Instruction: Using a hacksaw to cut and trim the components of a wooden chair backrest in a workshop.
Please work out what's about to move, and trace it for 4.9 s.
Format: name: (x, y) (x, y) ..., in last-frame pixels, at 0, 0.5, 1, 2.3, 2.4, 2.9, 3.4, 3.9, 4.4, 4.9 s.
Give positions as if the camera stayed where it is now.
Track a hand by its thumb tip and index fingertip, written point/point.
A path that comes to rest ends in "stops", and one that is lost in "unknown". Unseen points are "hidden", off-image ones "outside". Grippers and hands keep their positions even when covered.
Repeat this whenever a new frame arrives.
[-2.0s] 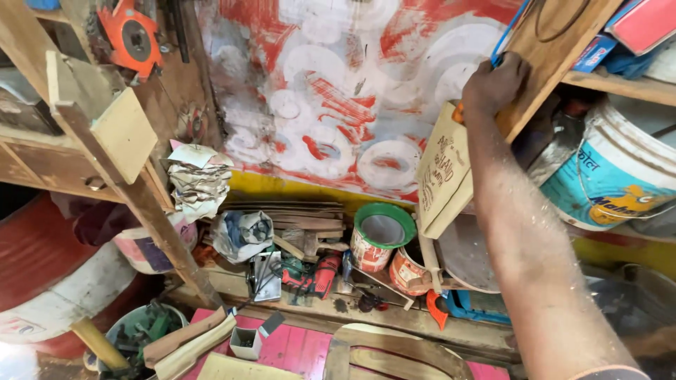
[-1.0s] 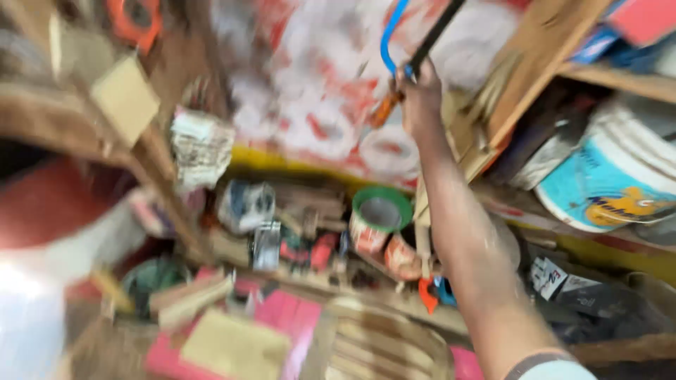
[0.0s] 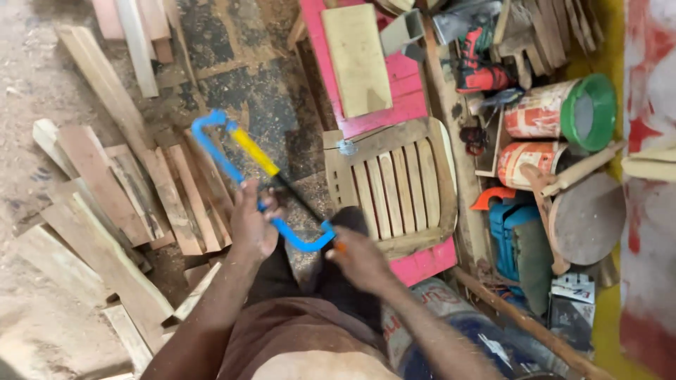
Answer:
blue hacksaw with orange handle: (264, 185) (434, 139) (427, 127) (329, 145) (330, 145) (326, 146) (327, 139) (323, 143) stops
slatted wooden chair backrest: (393, 190) (393, 190) (394, 193) (369, 166) (369, 166) (378, 164) stops
left hand: (241, 188)/(250, 188) (333, 209)/(313, 200) (318, 197)/(315, 201) (331, 159)/(310, 164) (331, 158)/(310, 165) (307, 152)/(313, 159) (302, 152)/(309, 160) stops
right hand: (329, 257)/(329, 224) (427, 260)/(431, 233) (435, 231)/(434, 206) (382, 138)/(370, 131) (382, 138)/(369, 130) (375, 144)/(362, 136) (379, 140)/(367, 131) (372, 142)/(361, 135) (372, 144)/(361, 133) (369, 147)/(363, 138)

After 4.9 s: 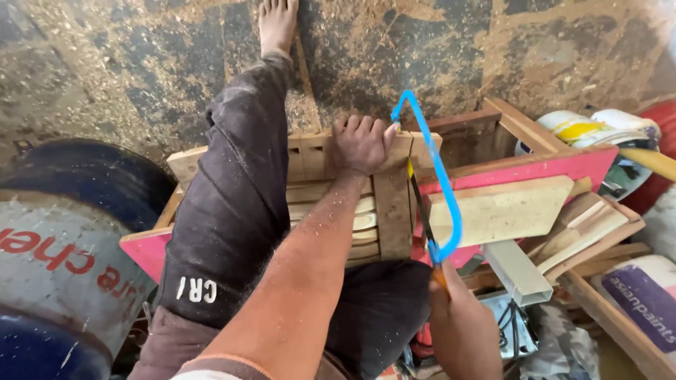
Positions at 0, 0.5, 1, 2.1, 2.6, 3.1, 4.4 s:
blue hacksaw with orange handle: (428, 182) (434, 182) (434, 179) (406, 121) (402, 121) (408, 116) (526, 137)
slatted wooden chair backrest: (330, 209) (331, 210) (325, 213) (320, 218) (320, 215) (316, 202) (322, 210)
left hand: (396, 125)/(379, 132) (397, 121)/(380, 128) (397, 125)/(379, 130) (396, 128)/(380, 126) (391, 123)/(377, 120) (396, 116)/(380, 117) (392, 135)/(382, 133)
right hand: (434, 284)/(439, 261) (436, 282)/(446, 253) (441, 279)/(451, 256) (417, 186)/(417, 176) (416, 186)/(417, 179) (422, 186)/(422, 189) (459, 319)/(476, 288)

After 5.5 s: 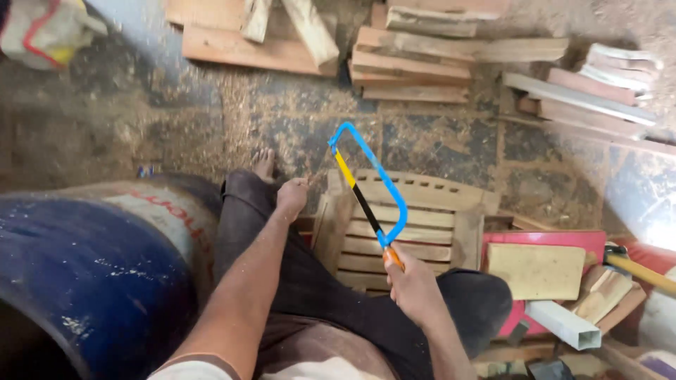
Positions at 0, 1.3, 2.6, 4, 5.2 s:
blue hacksaw with orange handle: (370, 188) (345, 170) (314, 154) (308, 146) (308, 153)
slatted wooden chair backrest: (399, 237) (399, 237) (399, 237) (389, 219) (377, 224)
left hand: (307, 184)/(307, 181) (326, 144)/(332, 151) (307, 164)/(310, 167) (302, 172)/(308, 185) (303, 179)/(309, 192)
right hand: (391, 259)/(385, 250) (343, 187)/(352, 187) (333, 180)/(342, 185) (326, 169)/(337, 174) (323, 173)/(337, 177)

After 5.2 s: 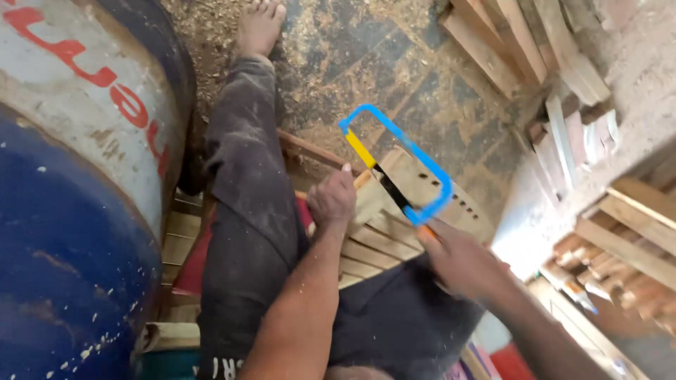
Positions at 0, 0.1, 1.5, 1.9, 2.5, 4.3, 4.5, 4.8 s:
blue hacksaw with orange handle: (397, 167) (384, 144) outside outside outside hidden outside outside
slatted wooden chair backrest: (386, 237) (390, 239) (414, 263) (414, 263) (414, 263) (400, 270) (400, 271) (411, 264)
right hand: (422, 233)/(422, 228) (404, 209)/(406, 212) outside outside outside unknown

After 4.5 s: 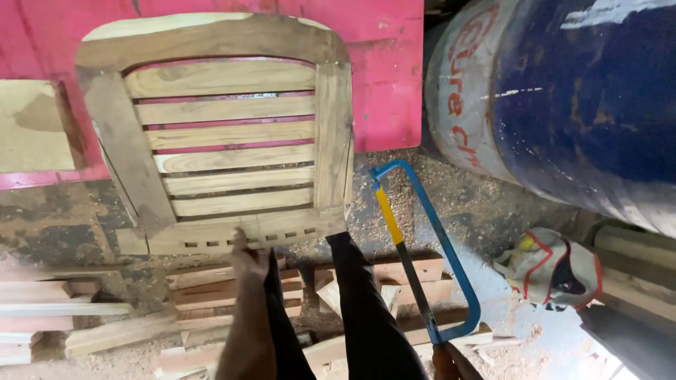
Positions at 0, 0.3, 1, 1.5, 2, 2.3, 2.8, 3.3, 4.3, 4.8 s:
blue hacksaw with orange handle: (425, 255) (422, 255) (406, 308) (407, 309) (386, 233) (401, 221) (358, 219) (322, 234) (316, 223) (297, 235)
slatted wooden chair backrest: (224, 139) (215, 153) (234, 179) (297, 111) (315, 88) (324, 83) (337, 82) (341, 93) (346, 81) (329, 95)
left hand: (234, 231)/(246, 228) (233, 243)/(243, 241) (205, 280)/(207, 269) (203, 161)/(190, 150) (328, 82)/(342, 51) (341, 85)/(351, 55) (346, 83)/(357, 52) (346, 88)/(357, 55) (346, 74)/(356, 43) (331, 75)/(345, 47)
right hand: (446, 346)/(437, 348) (442, 359)/(426, 354) outside outside/(374, 378) (348, 271)/(344, 268) (369, 252)/(360, 248) (333, 241)/(327, 239) (287, 263)/(284, 260) (294, 242)/(288, 241) (264, 259)/(269, 258)

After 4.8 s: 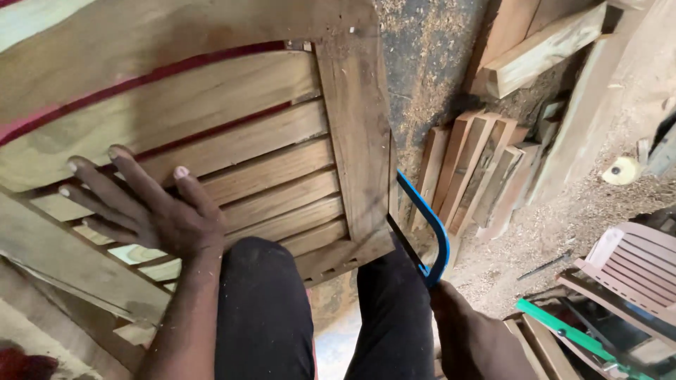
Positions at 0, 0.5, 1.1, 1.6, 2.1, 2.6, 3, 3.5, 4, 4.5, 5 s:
blue hacksaw with orange handle: (420, 230) (399, 219) (425, 241) (427, 241) (427, 228) (415, 222) (417, 222) (413, 231) (410, 227) (404, 211) (405, 224)
slatted wooden chair backrest: (211, 164) (194, 167) (191, 168) (194, 174) (220, 163) (234, 165) (233, 169) (232, 183) (226, 177) (229, 174) (233, 170)
left hand: (174, 180)/(115, 162) (163, 173)/(103, 152) (162, 172)/(100, 153) (166, 172)/(103, 150) (185, 169)/(121, 152) (175, 165)/(103, 147) (179, 162)/(110, 143) (182, 167)/(117, 150) (178, 167)/(109, 151) (181, 168)/(113, 154) (185, 165)/(117, 147)
right hand: (440, 314)/(439, 286) (411, 284)/(406, 260) (452, 337)/(445, 288) (460, 343)/(466, 309) (464, 376)/(474, 329) (434, 349)/(442, 317) (417, 323)/(426, 296) (416, 334)/(428, 308) (412, 336)/(426, 312) (402, 315)/(416, 292) (404, 318)/(417, 299)

